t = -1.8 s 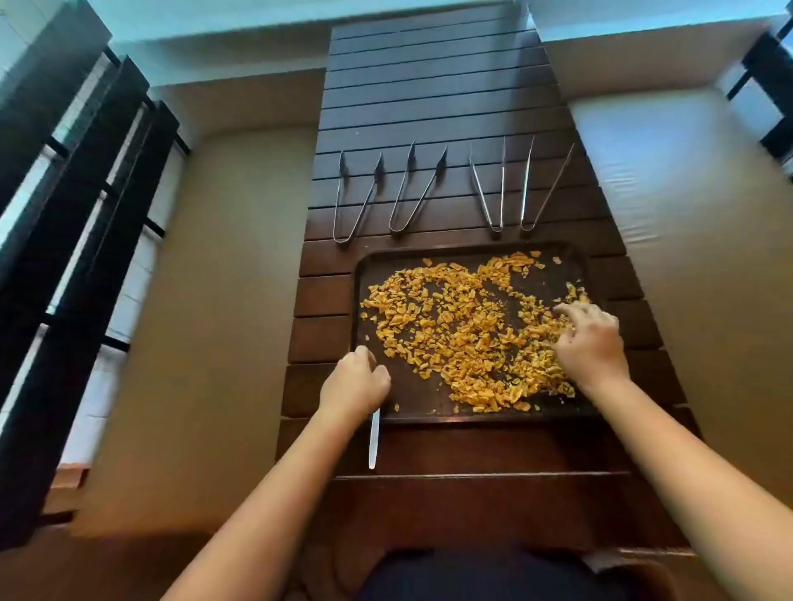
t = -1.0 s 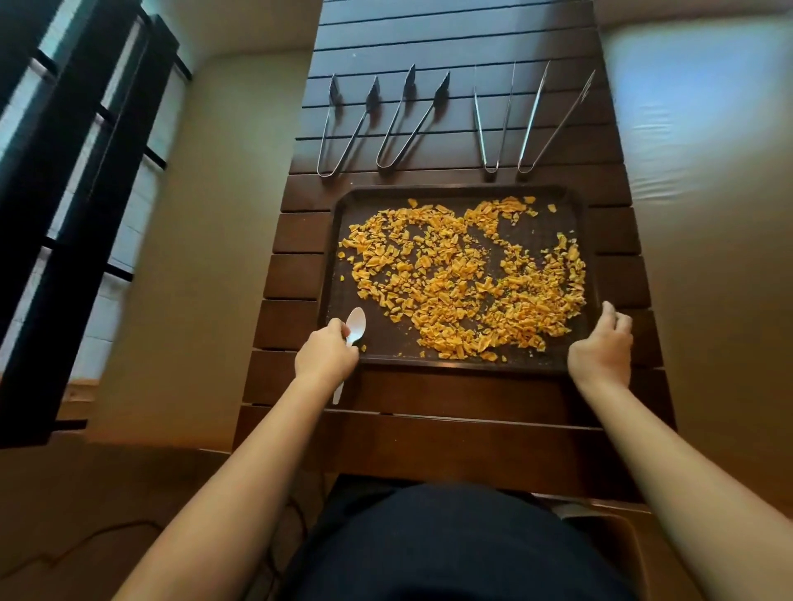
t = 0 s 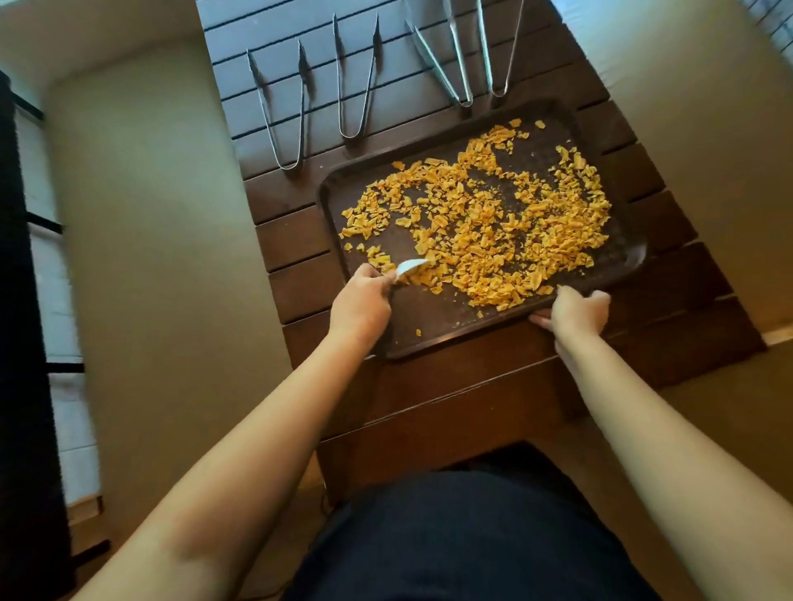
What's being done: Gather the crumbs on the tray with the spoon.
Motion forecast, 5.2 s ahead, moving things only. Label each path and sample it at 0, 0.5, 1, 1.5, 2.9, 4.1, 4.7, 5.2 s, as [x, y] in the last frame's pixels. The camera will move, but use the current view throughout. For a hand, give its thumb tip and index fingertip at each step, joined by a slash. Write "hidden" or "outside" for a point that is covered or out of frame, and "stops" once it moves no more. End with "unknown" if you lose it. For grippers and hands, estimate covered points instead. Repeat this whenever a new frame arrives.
white plastic spoon: [394, 275] [382, 251] [449, 298] [479, 273] [409, 262] [369, 247] [375, 253] [394, 269]
dark brown tray: [477, 228] [481, 225] [503, 222] stops
yellow chip crumbs: [481, 223] [486, 221] [509, 214] [510, 211] [517, 214] stops
left hand: [386, 283]/[393, 268] [381, 259]/[383, 243] [436, 297]/[449, 286] [466, 282]/[477, 272] [408, 277]/[413, 261] [370, 257]/[367, 238] [379, 276]/[374, 249] [394, 282]/[391, 264]
right hand: [566, 297]/[587, 290] [556, 293]/[573, 284] [585, 274]/[599, 263] [586, 271]/[596, 265] [582, 271]/[627, 263] stops

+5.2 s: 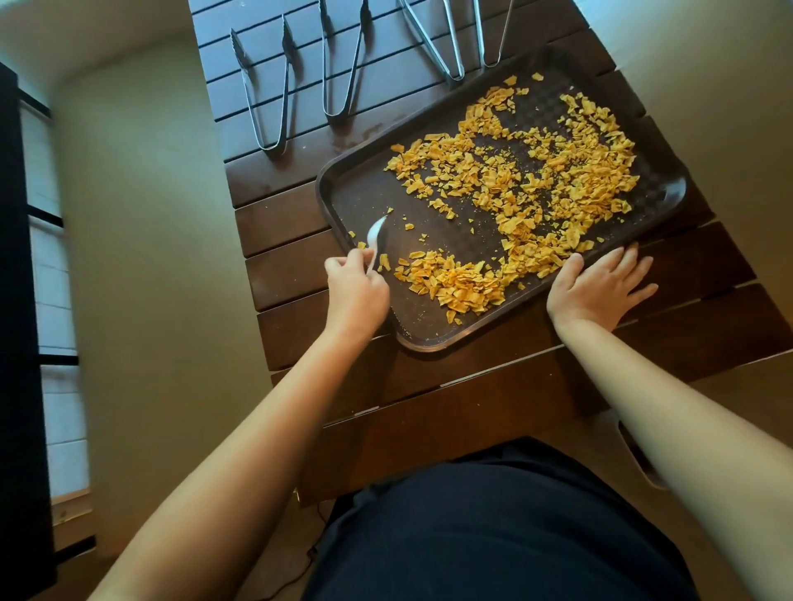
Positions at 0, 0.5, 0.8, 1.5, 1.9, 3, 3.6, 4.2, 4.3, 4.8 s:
white plastic spoon: [372, 252] [385, 243] [361, 241] [338, 247] [347, 239] [346, 261] [421, 261] [463, 272] [452, 279] [481, 275]
left hand: [371, 265]/[370, 247] [380, 252]/[388, 243] [345, 241]/[363, 239] [331, 240]/[338, 239] [338, 239]/[348, 235] [344, 251]/[348, 246] [398, 261]/[419, 254] [441, 264]/[467, 265] [429, 270]/[454, 270] [460, 265]/[486, 262]

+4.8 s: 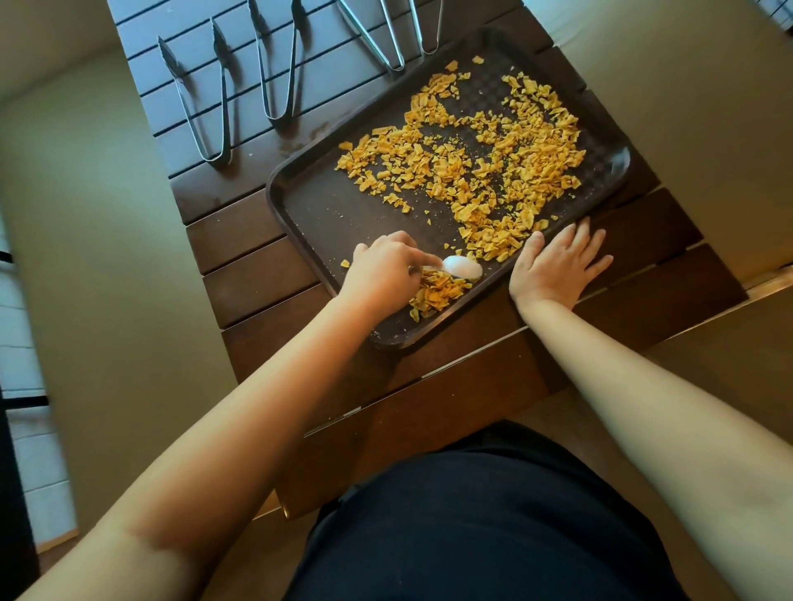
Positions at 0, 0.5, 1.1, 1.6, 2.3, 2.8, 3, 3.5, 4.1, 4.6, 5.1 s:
white plastic spoon: [441, 266] [323, 196] [372, 223] [322, 194] [354, 214] [389, 256] [372, 218] [392, 199] [367, 199] [398, 243] [410, 256]
left hand: [419, 258]/[445, 252] [313, 208]/[320, 186] [360, 235]/[376, 223] [312, 205]/[319, 182] [336, 227]/[346, 210] [371, 268]/[388, 254] [365, 226]/[371, 209] [372, 210]/[393, 191] [353, 205]/[368, 186] [383, 245]/[402, 232] [395, 256]/[415, 247]

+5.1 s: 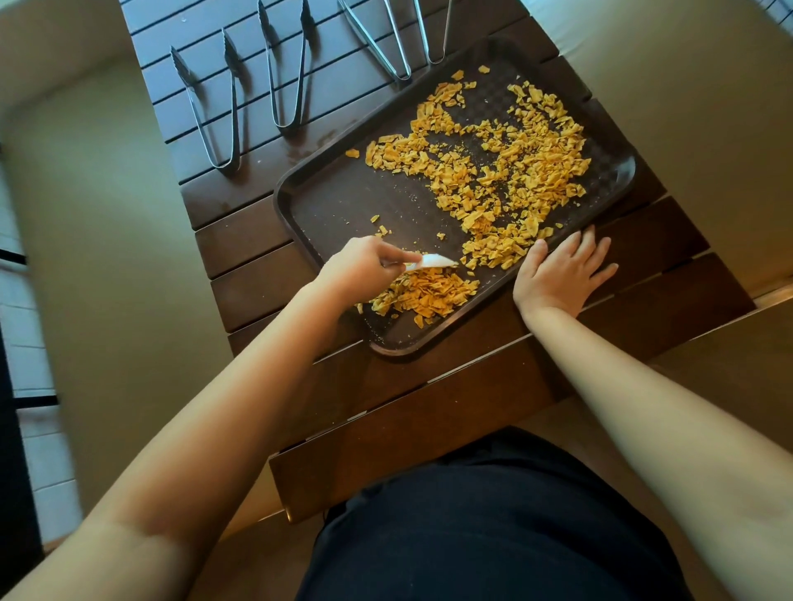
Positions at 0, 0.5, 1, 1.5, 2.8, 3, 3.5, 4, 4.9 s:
white plastic spoon: [415, 263] [353, 229] [324, 232] [385, 239] [428, 255] [410, 224] [428, 258] [456, 259] [459, 247]
left hand: [400, 262]/[420, 253] [341, 234]/[348, 220] [318, 239]/[321, 225] [370, 241]/[384, 229] [430, 250]/[436, 244] [406, 217]/[411, 210] [427, 253]/[435, 247] [452, 253]/[460, 246] [461, 242]/[467, 238]

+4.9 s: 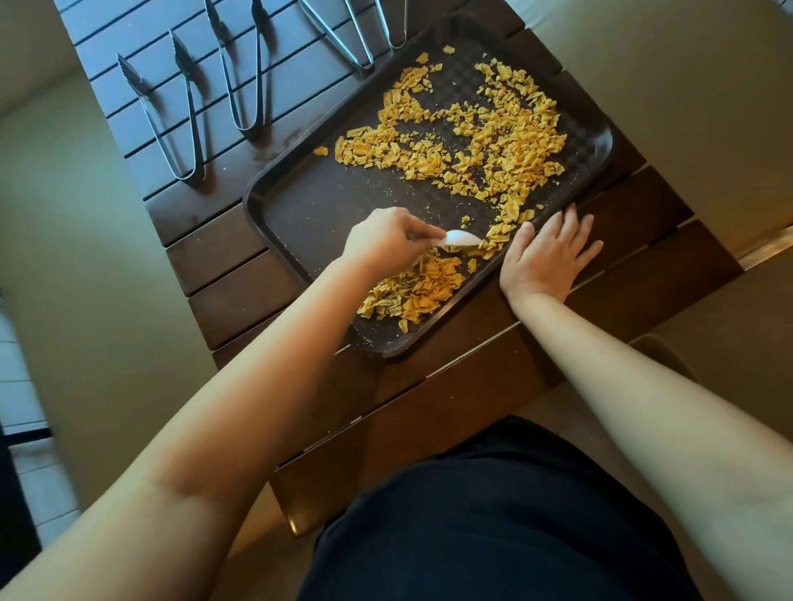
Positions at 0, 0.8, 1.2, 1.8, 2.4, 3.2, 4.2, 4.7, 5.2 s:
white plastic spoon: [440, 239] [448, 245] [418, 239] [426, 249] [404, 272] [352, 222] [443, 257] [373, 235] [375, 248]
left hand: [441, 234]/[447, 229] [444, 239]/[453, 230] [412, 233]/[423, 225] [423, 237]/[433, 231] [400, 267]/[412, 258] [346, 223]/[350, 214] [440, 251]/[450, 243] [367, 238]/[372, 228] [371, 249]/[374, 240]

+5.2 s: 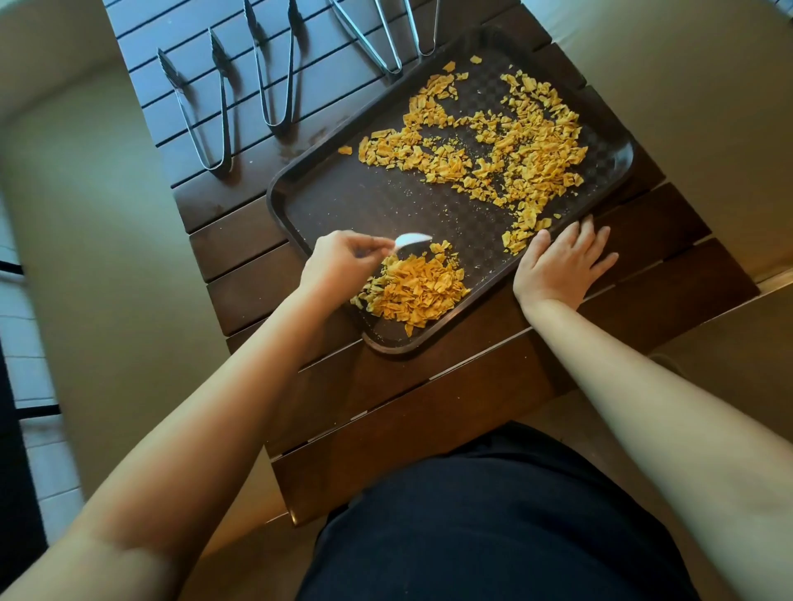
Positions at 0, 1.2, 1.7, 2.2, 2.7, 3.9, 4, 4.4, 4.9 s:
white plastic spoon: [393, 245] [434, 247] [413, 170] [448, 218] [396, 171] [414, 175] [429, 179] [433, 229] [425, 239]
left hand: [388, 246]/[392, 238] [425, 242]/[437, 234] [405, 175]/[411, 141] [439, 216]/[455, 204] [395, 178]/[401, 157] [409, 180]/[417, 160] [419, 182]/[430, 164] [419, 228]/[440, 215] [411, 232]/[429, 223]
right hand: [547, 231]/[578, 223] [549, 231]/[578, 222] [569, 219]/[604, 206] [569, 220]/[601, 210] stops

